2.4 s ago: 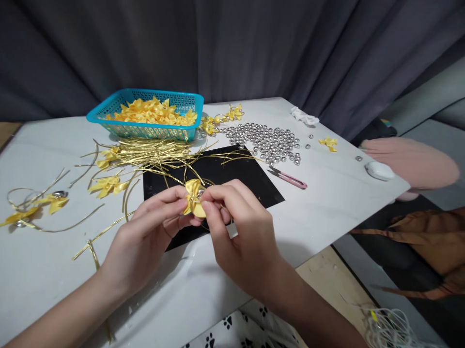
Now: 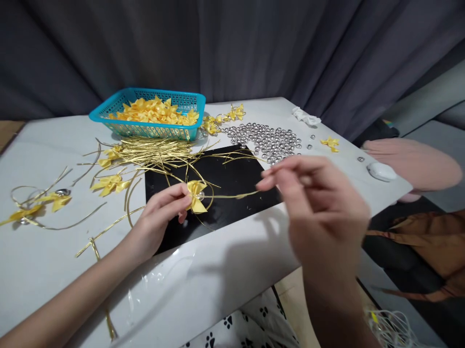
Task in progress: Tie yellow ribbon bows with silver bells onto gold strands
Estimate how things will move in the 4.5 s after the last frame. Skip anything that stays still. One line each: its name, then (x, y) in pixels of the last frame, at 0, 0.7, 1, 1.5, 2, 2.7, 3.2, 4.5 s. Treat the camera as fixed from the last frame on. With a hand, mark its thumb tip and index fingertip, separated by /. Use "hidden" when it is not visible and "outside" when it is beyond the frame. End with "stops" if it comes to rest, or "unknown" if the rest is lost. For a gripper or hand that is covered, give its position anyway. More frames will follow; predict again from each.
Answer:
thin gold strand: (229, 196) (205, 212) (220, 183) (214, 203) (229, 188) (212, 200) (206, 170) (206, 174)
left hand: (194, 197)/(192, 209) (194, 198)/(191, 207) (192, 198)/(189, 208) (194, 196)/(190, 205) (194, 197)/(187, 206) (197, 196)/(196, 199) (193, 192)/(192, 195) (193, 198)/(199, 197)
right hand: (277, 173)/(269, 172) (200, 190)/(192, 188) (257, 138)/(253, 140) (219, 166)/(218, 172) (277, 127)/(274, 137) (208, 184)/(206, 188) (206, 193)/(202, 194) (208, 195)/(202, 199)

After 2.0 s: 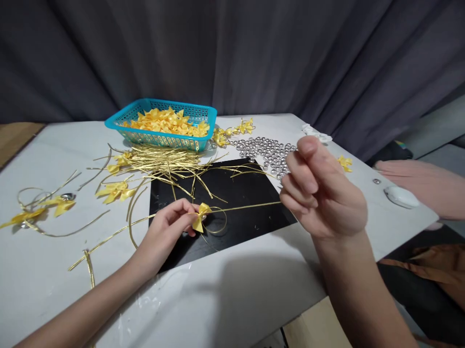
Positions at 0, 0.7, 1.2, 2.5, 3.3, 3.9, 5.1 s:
yellow ribbon bow with silver bell: (201, 217) (206, 208) (202, 204) (200, 210) (202, 217) (200, 220) (200, 221)
thin gold strand: (240, 208) (219, 218) (214, 184) (214, 189) (210, 194) stops
left hand: (199, 212)/(191, 221) (203, 212)/(201, 215) (199, 207)/(198, 211) (198, 214)/(205, 213) (203, 218)/(209, 220) (201, 219)/(209, 220) (202, 221)/(209, 224)
right hand: (301, 151)/(295, 159) (216, 200)/(213, 204) (213, 209)/(208, 210) (215, 213)/(209, 217) (212, 218)/(205, 223) (216, 220)/(208, 226) (217, 223)/(205, 228)

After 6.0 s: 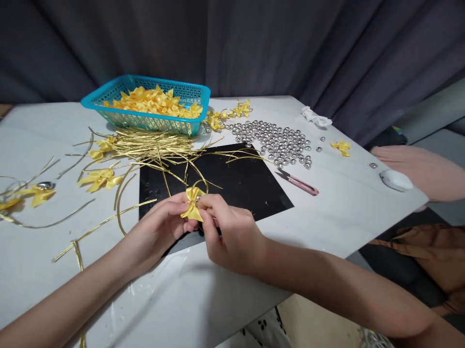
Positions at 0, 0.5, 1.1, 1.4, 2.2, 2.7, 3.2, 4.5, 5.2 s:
yellow ribbon bow with silver bell: (193, 203) (193, 202) (188, 197) (185, 196) (191, 201) (193, 212) stops
thin gold strand: (201, 182) (197, 178) (194, 172) (194, 170) hidden hidden (204, 208) (228, 217) (216, 222)
left hand: (194, 205)/(195, 209) (198, 205)/(194, 211) (193, 202)/(185, 210) (189, 199)/(182, 206) (192, 202)/(187, 216) (193, 205)/(188, 217) (192, 209)/(185, 219) stops
right hand: (206, 211)/(196, 209) (203, 212)/(196, 211) (193, 204)/(197, 204) (198, 206)/(194, 206) (195, 202)/(194, 204) (189, 200)/(191, 205) (193, 174)/(194, 181) (329, 172)/(334, 193) (316, 190)/(324, 210)

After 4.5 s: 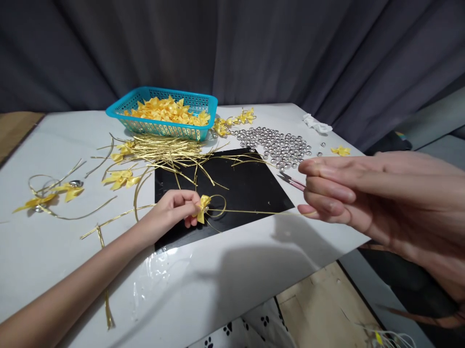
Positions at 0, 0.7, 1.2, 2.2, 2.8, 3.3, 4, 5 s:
yellow ribbon bow with silver bell: (203, 207) (204, 207) (204, 208) (201, 204) (196, 199) (195, 202) (193, 191) (198, 192)
thin gold strand: (236, 211) (226, 215) (210, 220) (219, 204) (217, 200) (218, 199) (205, 206) (210, 205)
left hand: (203, 208)/(197, 216) (202, 208)/(195, 214) (202, 205)/(195, 211) (200, 202)/(195, 206) (198, 197)/(189, 201) (194, 198)/(186, 205) (202, 198)/(195, 192) (205, 196)/(204, 199)
right hand: (317, 172)/(320, 188) (307, 187)/(315, 204) (213, 203)/(214, 211) (221, 195)/(225, 199) (272, 180)/(273, 188) (229, 181)/(231, 181) (203, 194)/(202, 197) (205, 194)/(209, 197)

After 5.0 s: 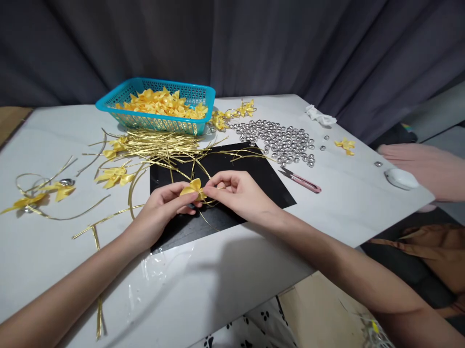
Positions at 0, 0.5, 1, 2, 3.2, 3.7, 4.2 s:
yellow ribbon bow with silver bell: (194, 189) (194, 188) (195, 187) (190, 184) (181, 182) (181, 181) (192, 186)
thin gold strand: (208, 203) (205, 202) (210, 197) (211, 191) (198, 202) (214, 190) (226, 216)
left hand: (202, 194)/(201, 197) (198, 187)/(197, 198) (196, 184)/(192, 190) (197, 184)/(189, 187) (185, 178)/(177, 190) (186, 176)/(176, 187) (192, 182)/(182, 180)
right hand: (202, 192)/(207, 195) (199, 193)/(208, 183) (218, 208)/(225, 219) (241, 212)/(219, 198) (189, 196)/(192, 191) (253, 203)/(236, 211) unknown

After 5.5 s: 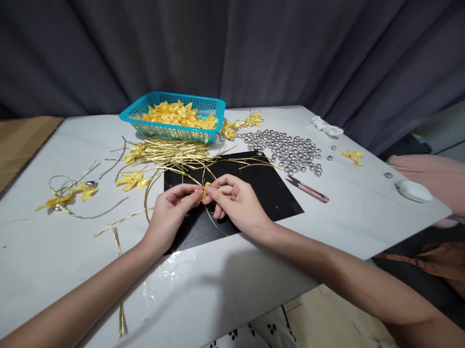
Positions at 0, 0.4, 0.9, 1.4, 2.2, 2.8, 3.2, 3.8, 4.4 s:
yellow ribbon bow with silver bell: (206, 191) (207, 186) (208, 194) (205, 191) (196, 184) (199, 187) (207, 201) (216, 208) (209, 201)
thin gold strand: (215, 222) (216, 223) (217, 225) (216, 223) (211, 198) (213, 195) (219, 207) (224, 218) (222, 210)
left hand: (206, 191)/(203, 190) (205, 192)/(202, 187) (206, 191)/(205, 191) (204, 187)/(200, 188) (196, 183)/(192, 182) (200, 185)/(195, 185) (213, 197)/(210, 197) (220, 205)/(199, 192) (211, 197)/(192, 195)
right hand: (203, 188)/(212, 191) (200, 192)/(212, 194) (198, 194)/(213, 196) (204, 194)/(207, 199) (218, 200)/(216, 202) (216, 186)/(219, 191) (211, 193)/(212, 197) (208, 188)/(210, 191) (218, 194)/(219, 199)

